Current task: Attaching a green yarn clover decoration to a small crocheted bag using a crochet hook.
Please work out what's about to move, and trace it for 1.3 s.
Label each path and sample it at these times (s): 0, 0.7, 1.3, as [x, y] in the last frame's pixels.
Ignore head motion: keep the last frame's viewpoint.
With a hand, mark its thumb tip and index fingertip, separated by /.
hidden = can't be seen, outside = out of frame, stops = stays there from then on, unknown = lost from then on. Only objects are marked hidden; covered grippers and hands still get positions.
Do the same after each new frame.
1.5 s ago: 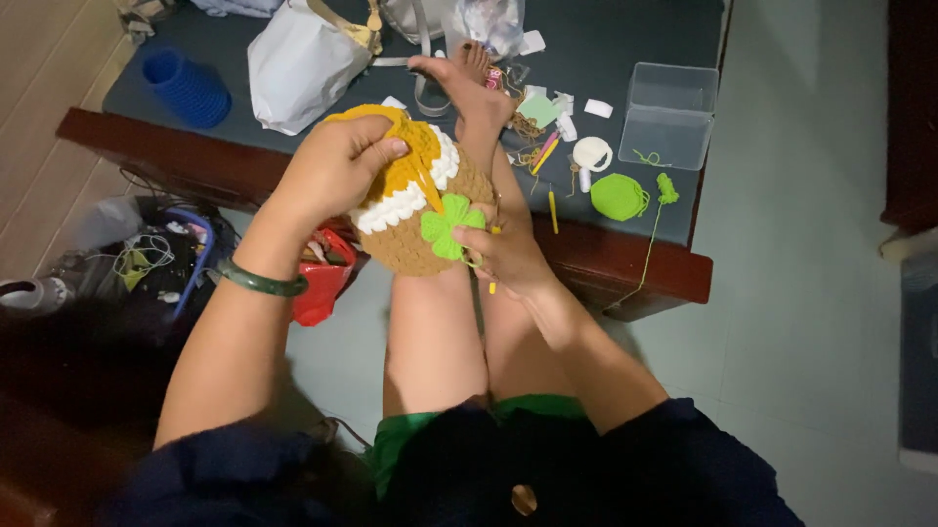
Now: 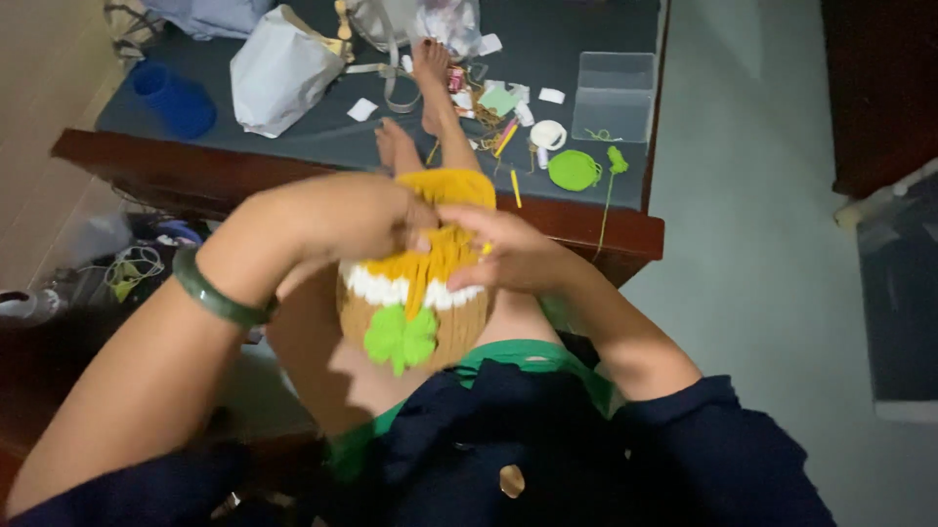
crocheted bag with green clover: [416, 278] [452, 322] [422, 156]
yellow-handled crochet hook: [485, 250] [562, 379] [564, 145]
left hand: [422, 252]/[422, 257] [348, 289]/[362, 295] [282, 176]/[326, 157]
right hand: [444, 300]/[423, 212] [551, 381]/[515, 394] [552, 156]/[547, 118]

